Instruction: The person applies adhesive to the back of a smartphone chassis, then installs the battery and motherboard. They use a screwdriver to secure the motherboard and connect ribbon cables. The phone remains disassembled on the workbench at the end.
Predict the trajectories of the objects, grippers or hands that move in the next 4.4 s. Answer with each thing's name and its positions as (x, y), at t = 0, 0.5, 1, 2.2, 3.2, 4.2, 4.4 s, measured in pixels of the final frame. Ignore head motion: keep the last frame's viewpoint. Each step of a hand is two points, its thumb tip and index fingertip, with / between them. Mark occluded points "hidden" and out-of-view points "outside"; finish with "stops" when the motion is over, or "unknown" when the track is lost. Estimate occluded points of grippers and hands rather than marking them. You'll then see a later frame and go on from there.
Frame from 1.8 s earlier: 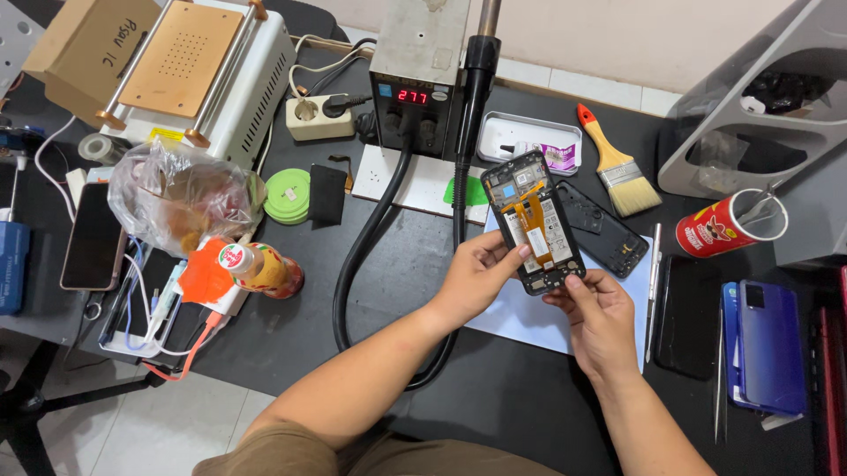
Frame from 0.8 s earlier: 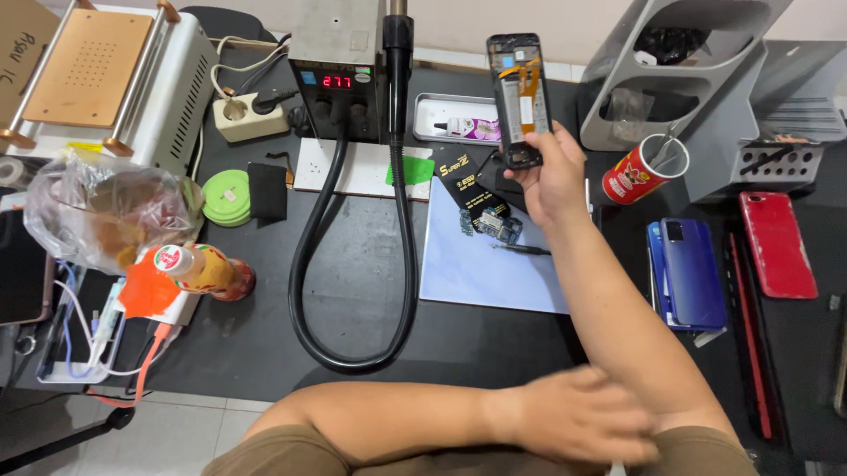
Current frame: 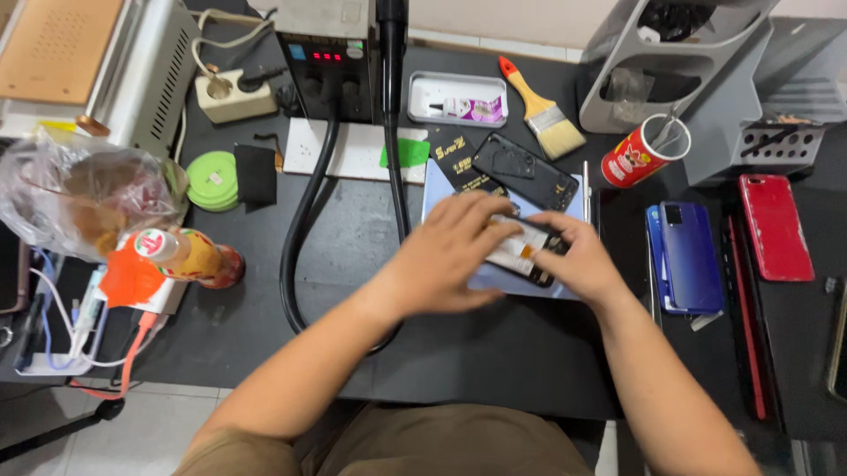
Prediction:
opened smartphone chassis with battery and orange ribbon: (513, 247) (493, 266) stops
left hand: (494, 293)/(518, 227) (478, 295)/(502, 230) (476, 294)/(495, 236) (469, 284)/(484, 226) (454, 271)/(448, 241) (470, 256)/(471, 228) (479, 292)/(493, 243)
right hand: (531, 254)/(523, 225) (514, 277)/(511, 239) (512, 298)/(507, 242) (512, 291)/(514, 235) (512, 290)/(507, 244) (524, 261)/(524, 227) (527, 266)/(530, 231)

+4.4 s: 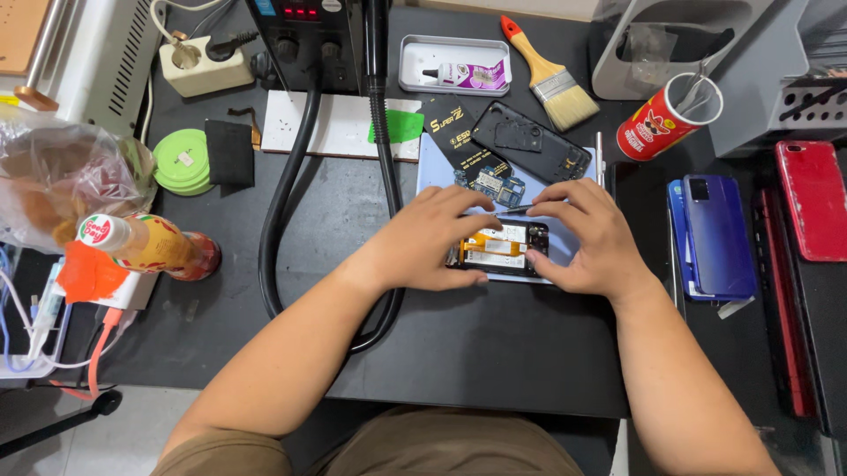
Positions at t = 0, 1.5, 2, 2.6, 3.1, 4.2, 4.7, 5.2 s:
left hand: (479, 282)/(494, 228) (401, 183)/(491, 156) (402, 179)/(493, 153) (446, 182)/(459, 137) (492, 157)/(469, 97) (511, 155)/(486, 94) (515, 161)/(503, 113) (384, 182)/(454, 142)
right hand: (532, 253)/(535, 215) (495, 256)/(503, 261) (489, 251)/(503, 251) (487, 234)/(481, 206) (422, 350)/(376, 326) (429, 340)/(403, 311) (437, 338)/(425, 320) (498, 240)/(511, 214)

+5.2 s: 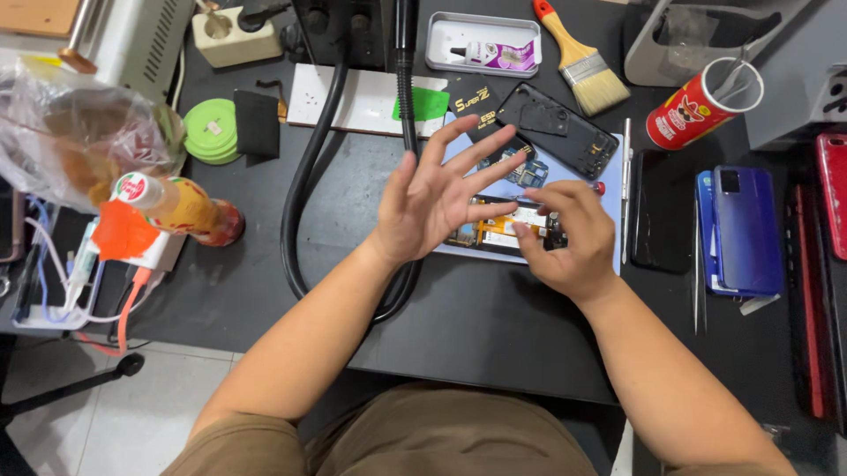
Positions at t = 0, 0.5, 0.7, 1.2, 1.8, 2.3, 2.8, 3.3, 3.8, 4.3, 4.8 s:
small black plastic speaker cover: (598, 155) (598, 155) (598, 155) (598, 155) (604, 160) (594, 172) (607, 162) (575, 185) (586, 184) (587, 195) (601, 148)
left hand: (408, 148)/(479, 114) (366, 134)/(512, 137) (373, 136)/(526, 163) (457, 196)/(529, 222) (492, 205)/(486, 188) (494, 222)/(493, 200) (503, 247)/(512, 205) (498, 254)/(513, 217) (495, 250)/(513, 219) (494, 253)/(511, 206) (490, 200)/(484, 179)
right hand: (516, 219)/(532, 192) (530, 211)/(544, 189) (527, 210)/(549, 181) (519, 220)/(520, 205) (605, 157)/(620, 147) (572, 171)/(590, 163) (586, 168)/(621, 137) (574, 194)/(583, 146) (584, 200)/(567, 194) (574, 202)/(580, 181) (594, 152)/(593, 133)

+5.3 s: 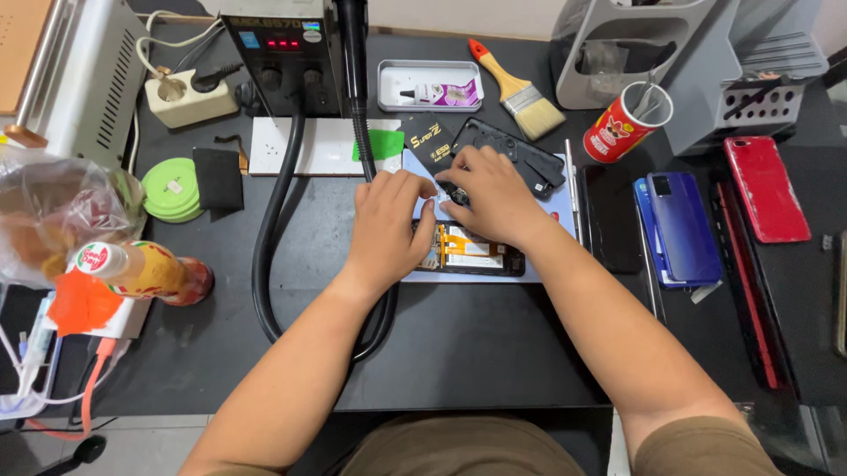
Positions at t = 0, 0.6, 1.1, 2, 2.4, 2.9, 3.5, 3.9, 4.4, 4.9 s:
small blue charging circuit board: (454, 193) (524, 214) (517, 241) stops
left hand: (430, 207)/(430, 196) (472, 276)/(469, 217) (470, 266)/(468, 221) (468, 269)/(465, 219) (466, 269)/(464, 219) (467, 270)/(463, 220) stops
right hand: (445, 210)/(441, 180) (528, 218)/(530, 205) (520, 234)/(520, 219) (518, 242)/(508, 220) (514, 248)/(505, 222) (518, 243)/(512, 223) (516, 247)/(514, 230) (518, 246)/(522, 235) (531, 249)/(524, 238) (529, 249)/(509, 237)

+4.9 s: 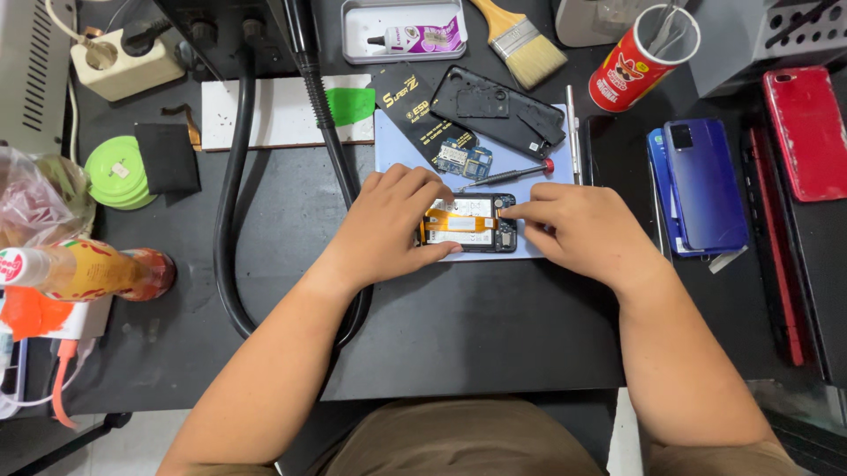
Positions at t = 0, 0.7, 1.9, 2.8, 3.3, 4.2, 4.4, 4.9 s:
opened smartphone chassis with battery and orange ribbon: (462, 222) (466, 224) (455, 228) (464, 238) (454, 237) stops
small black plastic speaker cover: (540, 124) (540, 124) (540, 124) (540, 124) (537, 125) (523, 211) (515, 227) (503, 232)
left hand: (453, 253)/(445, 202) (467, 256)/(471, 203) (483, 269)/(494, 210) (490, 274)/(498, 223) (482, 274)/(491, 225) (480, 267)/(496, 222) (481, 266)/(493, 215) (480, 270)/(486, 205)
right hand: (526, 226)/(504, 213) (530, 227)/(507, 214) (513, 242)/(512, 228) (512, 236)/(515, 228) (540, 142)/(548, 124) (534, 229)/(532, 183) (523, 243)/(529, 209) (513, 251)/(515, 212)

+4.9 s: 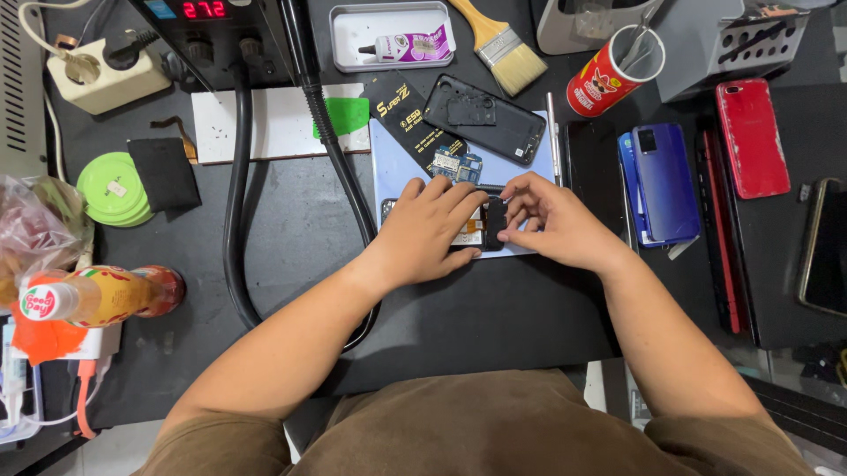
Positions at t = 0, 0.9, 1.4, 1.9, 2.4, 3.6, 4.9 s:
precision screwdriver with red cap: (491, 188) (491, 188) (491, 188) (491, 188) (491, 188) (491, 188) (510, 174)
left hand: (475, 257)/(481, 198) (475, 254)/(488, 219) (473, 253)/(487, 215) (473, 254)/(489, 211) (473, 251)/(487, 198) (472, 251)/(487, 210) (469, 256)/(488, 219)
right hand: (504, 239)/(504, 203) (496, 242)/(498, 204) (497, 243)/(497, 204) (510, 253)/(500, 214) (521, 240)/(503, 202) (519, 273)/(501, 244) (524, 188)/(529, 174)

